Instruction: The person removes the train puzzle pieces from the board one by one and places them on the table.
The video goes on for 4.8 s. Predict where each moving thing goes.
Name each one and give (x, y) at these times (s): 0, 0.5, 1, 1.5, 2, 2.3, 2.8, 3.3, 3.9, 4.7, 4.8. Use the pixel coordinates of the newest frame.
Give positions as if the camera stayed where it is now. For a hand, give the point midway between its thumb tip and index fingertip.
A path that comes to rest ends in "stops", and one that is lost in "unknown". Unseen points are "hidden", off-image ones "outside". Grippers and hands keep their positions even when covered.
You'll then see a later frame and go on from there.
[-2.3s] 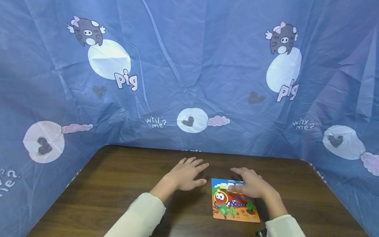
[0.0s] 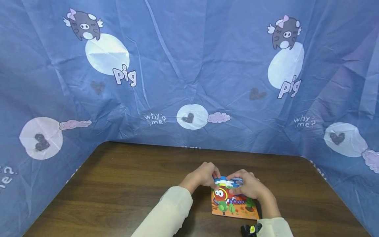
corner puzzle piece with sky and green hill: (220, 182) (220, 182) (220, 181) (220, 182) (220, 182) (220, 182) (220, 181) (214, 175) (189, 171) (158, 174) (157, 173)
left hand: (216, 181) (216, 180) (216, 180) (216, 180) (216, 179) (216, 180) (214, 176) (208, 171) (185, 165) (157, 167) (156, 167)

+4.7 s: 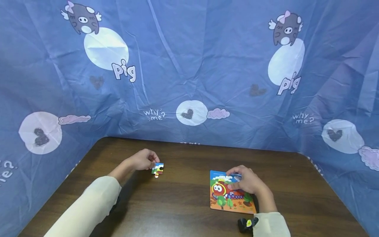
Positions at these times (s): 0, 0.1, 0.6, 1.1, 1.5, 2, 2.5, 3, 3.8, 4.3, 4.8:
blue puzzle piece with white cloud and side tabs: (229, 179) (229, 179) (229, 179) (229, 179) (229, 179) (229, 179) (229, 178) (229, 178) (230, 179) (227, 177) (215, 174)
left hand: (157, 163) (155, 163) (157, 160) (182, 161) (203, 167) (217, 175) (218, 177) (219, 176) (219, 176) (217, 175) (205, 172)
right hand: (224, 177) (224, 177) (229, 175) (233, 176) (233, 177) stops

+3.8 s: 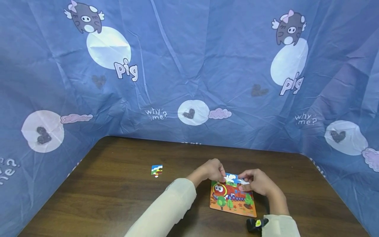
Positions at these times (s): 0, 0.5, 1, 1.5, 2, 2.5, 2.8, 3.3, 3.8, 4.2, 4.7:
blue puzzle piece with white cloud and side tabs: (232, 179) (229, 177) (216, 174) (202, 174) (187, 174) (177, 172) (174, 171) stops
left hand: (221, 176) (219, 175) (206, 172) (192, 170) (177, 171) (169, 168) (166, 168) (164, 169) (186, 168) (209, 171) (227, 177)

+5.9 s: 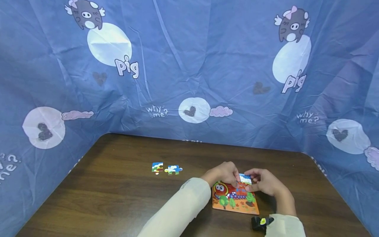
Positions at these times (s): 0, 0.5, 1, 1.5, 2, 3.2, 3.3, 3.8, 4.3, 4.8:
corner puzzle piece with cloud and red train roof: (245, 180) (245, 180) (245, 180) (245, 180) (245, 180) (229, 176) (227, 177) (214, 173) (199, 168) (192, 168)
left hand: (234, 181) (234, 181) (234, 182) (234, 181) (234, 180) (221, 177) (219, 177) (207, 174) (193, 169) (186, 168)

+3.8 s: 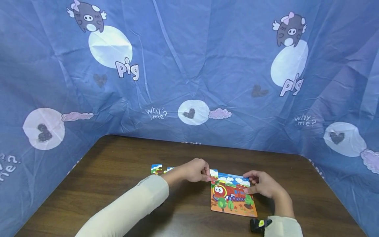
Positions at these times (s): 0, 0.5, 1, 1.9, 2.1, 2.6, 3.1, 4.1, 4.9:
corner puzzle piece with cloud and red train roof: (213, 175) (198, 170) (191, 170) hidden hidden (189, 170) stops
left hand: (206, 176) (192, 171) (185, 170) (194, 174) (203, 178) (215, 187) stops
right hand: (239, 180) (239, 181) (239, 180) (239, 180) (239, 181) (239, 181) (238, 180) (226, 192) (227, 194)

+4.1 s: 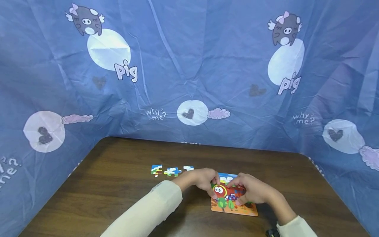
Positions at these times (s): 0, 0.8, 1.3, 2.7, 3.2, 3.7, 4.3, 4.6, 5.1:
red puzzle piece with train face: (220, 190) (220, 190) (220, 190) (193, 194) (172, 189) (156, 187) stops
left hand: (214, 188) (214, 188) (214, 183) (186, 187) (165, 184) (152, 182) (153, 178) stops

